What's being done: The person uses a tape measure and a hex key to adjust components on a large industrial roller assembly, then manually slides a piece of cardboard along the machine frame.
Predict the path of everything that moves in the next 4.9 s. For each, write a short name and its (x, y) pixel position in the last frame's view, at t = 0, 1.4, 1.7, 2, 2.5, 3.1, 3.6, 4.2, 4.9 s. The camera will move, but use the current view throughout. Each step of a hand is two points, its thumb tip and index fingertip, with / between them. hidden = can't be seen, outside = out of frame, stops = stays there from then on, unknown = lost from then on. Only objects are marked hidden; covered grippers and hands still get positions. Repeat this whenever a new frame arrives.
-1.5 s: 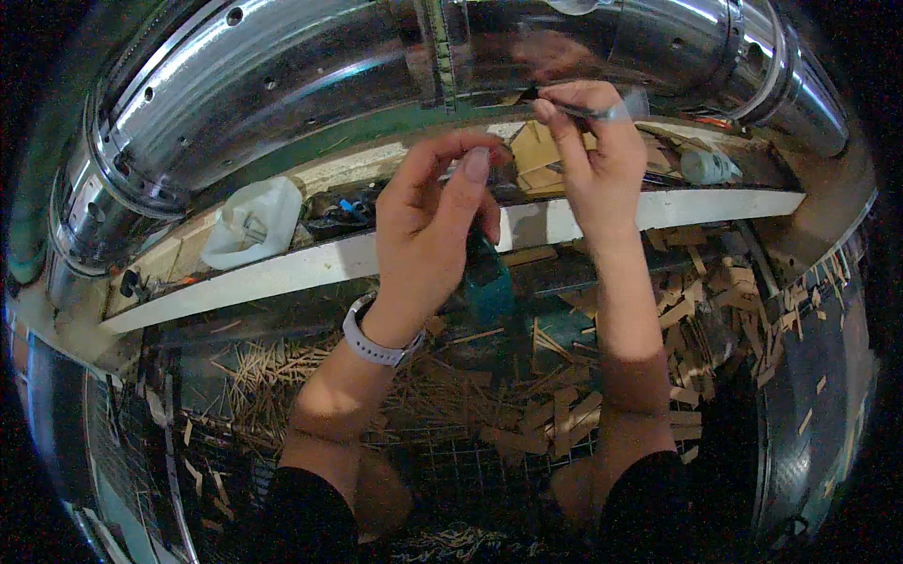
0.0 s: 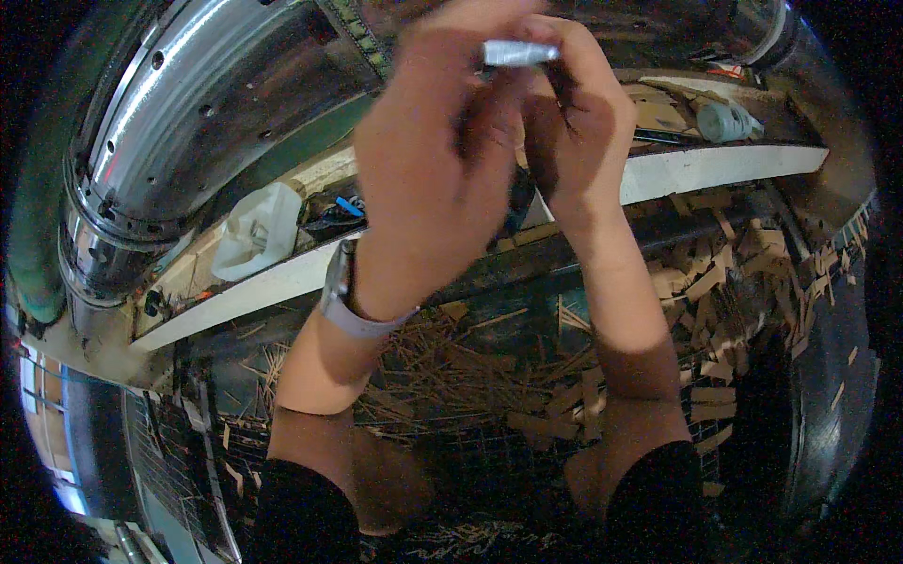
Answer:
steel hex key: (519, 54) (593, 129) (581, 95) (586, 82) (593, 74) (554, 109) (545, 111) (515, 104) (582, 84)
teal tape measure: hidden (394, 254) hidden hidden hidden hidden (465, 380) (439, 384) (470, 336)
left hand: (527, 62)/(517, 29) (475, 243)/(443, 180) (509, 409)/(517, 400) (489, 437)/(507, 426) (491, 421)/(488, 421) (517, 385)/(516, 378) (503, 349)/(498, 340) (471, 350)/(463, 343) (511, 288)/(504, 281)
right hand: (515, 75)/(511, 40) (540, 109)/(542, 81) (590, 119)/(593, 117) (600, 97)/(602, 95) (599, 86)/(613, 88) (597, 106)/(548, 141) (599, 119)/(539, 153) (577, 122)/(505, 142) (589, 95)/(597, 129)

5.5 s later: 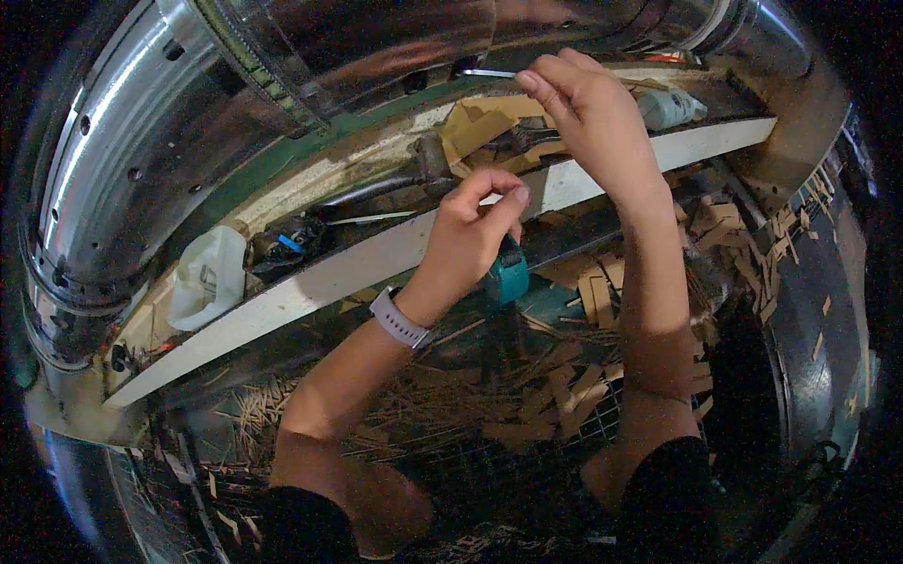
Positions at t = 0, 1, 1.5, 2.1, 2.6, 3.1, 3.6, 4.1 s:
steel hex key: (504, 75) (490, 65) (483, 69) (476, 67) (478, 92) (475, 107) hidden hidden
teal tape measure: (505, 272) (519, 225) (523, 180) (494, 167) hidden hidden hidden hidden
left hand: (521, 193)/(522, 195) (518, 150)/(526, 156) (504, 99)/(521, 80) (472, 66)/(506, 73) (487, 116)/(511, 123) (474, 132)/(494, 136) (503, 227)/(511, 240) unknown
right hand: (524, 83)/(545, 88) (520, 68)/(536, 69) (511, 69)/(531, 72) (506, 66)/(525, 65) (501, 98)/(523, 88) (485, 123)/(499, 99) (494, 134)/(502, 109) (492, 141)/(492, 115)

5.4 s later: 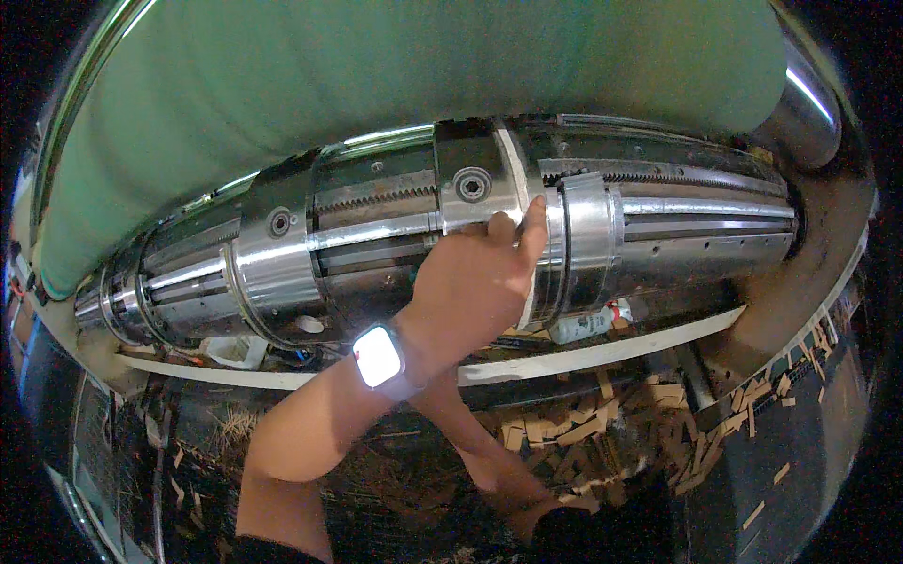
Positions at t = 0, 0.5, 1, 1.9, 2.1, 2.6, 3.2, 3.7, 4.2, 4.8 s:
left hand: (508, 265)/(532, 203) (526, 270)/(542, 208) (509, 285)/(537, 208) (520, 303)/(539, 207) (521, 306)/(540, 209) (489, 334)/(521, 278) (385, 383)/(394, 340) (389, 377)/(395, 335) (387, 387)/(389, 337) (424, 431)/(430, 416)
right hand: (385, 358)/(391, 333) (388, 368)/(395, 345) (376, 360)/(385, 339) (387, 346)/(399, 330) (393, 344)/(403, 329) (408, 348)/(413, 335) (420, 376)/(427, 352) (422, 348)/(421, 340) (416, 329)/(422, 326) (503, 458)/(503, 461)

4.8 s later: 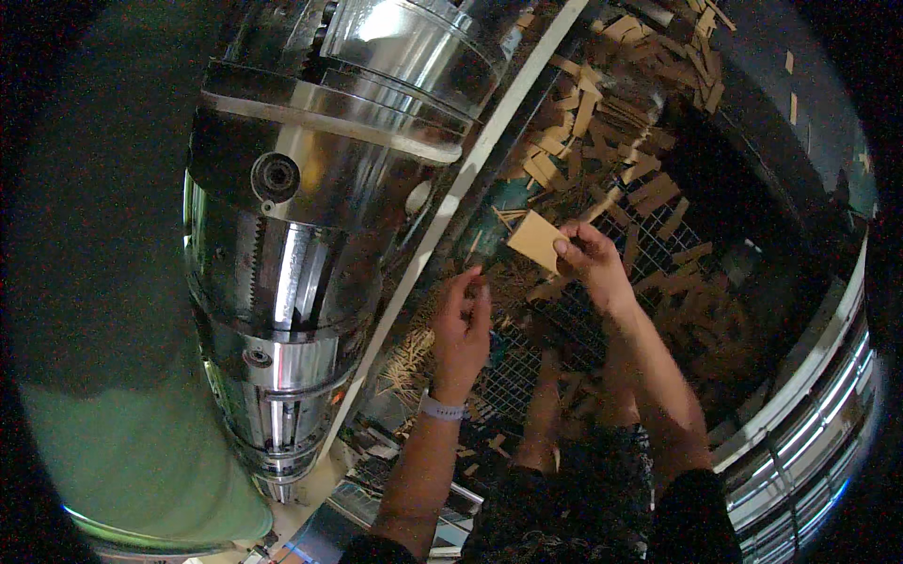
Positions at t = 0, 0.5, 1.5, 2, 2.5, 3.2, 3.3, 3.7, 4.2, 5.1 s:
brown cardboard piece: (538, 240) (560, 325) (544, 387) (546, 409) (548, 384) (557, 367) (561, 368) (570, 384) (552, 369) (520, 348)
left hand: (486, 292)/(476, 272) (547, 308)/(543, 289) (540, 360)/(535, 351) (544, 382)/(548, 374) (544, 353)/(543, 346) (545, 348)/(548, 339) (545, 347)/(547, 338) (547, 352)/(538, 350) (541, 365)/(533, 362) (505, 355)/(496, 353)
right hand: (557, 243)/(559, 243) (573, 314)/(569, 276) (554, 358)/(559, 350) (564, 395)/(564, 386) (564, 361)/(562, 353) (548, 327)/(557, 336) (547, 326)/(548, 330) (545, 326)/(543, 337) (529, 337)/(544, 340) (544, 352)/(542, 353)

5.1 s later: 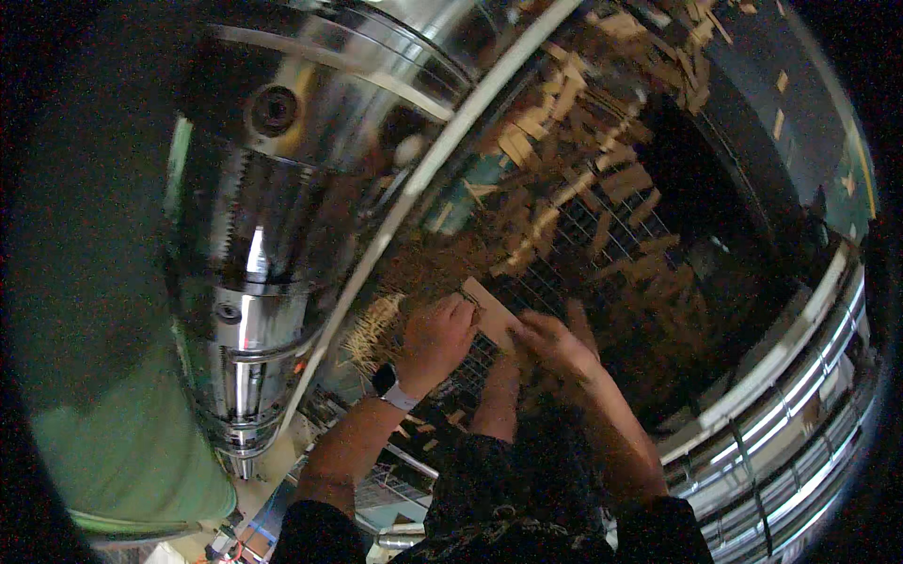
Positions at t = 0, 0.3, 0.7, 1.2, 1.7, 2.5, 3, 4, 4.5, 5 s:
teal tape measure: hidden hidden (478, 329) (494, 378) (497, 370) (500, 366) stops
brown cardboard piece: (492, 314) (508, 294) (487, 270) (455, 116) (431, 105) (434, 105) (436, 104) (429, 101) stops
left hand: (478, 320)/(468, 318) (488, 284)/(481, 279) (420, 265)/(443, 271) (482, 320)/(495, 321) (508, 314)/(510, 317) (512, 309)/(513, 312) stops
right hand: (517, 320)/(513, 322) (527, 309)/(520, 320) (532, 288)/(532, 291) (499, 142)/(497, 154) (473, 123)/(480, 145) (472, 118)/(483, 143) stops

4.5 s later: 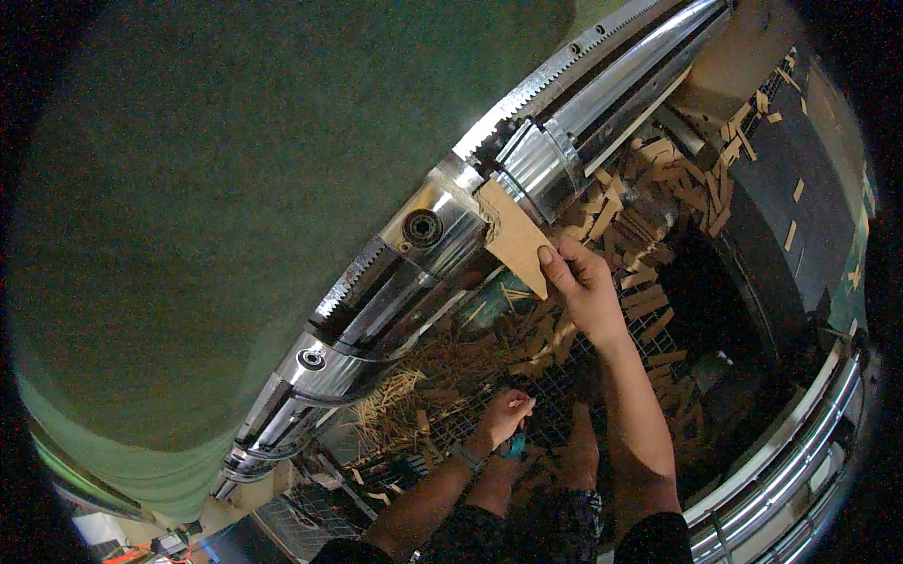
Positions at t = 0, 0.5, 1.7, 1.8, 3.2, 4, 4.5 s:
brown cardboard piece: (512, 237) (509, 236) (533, 252) (534, 255) (517, 243) stops
right hand: (541, 252)/(544, 270) (541, 253)/(544, 269) (552, 270)/(553, 277) (553, 274)/(553, 280) (545, 257)/(524, 272) stops

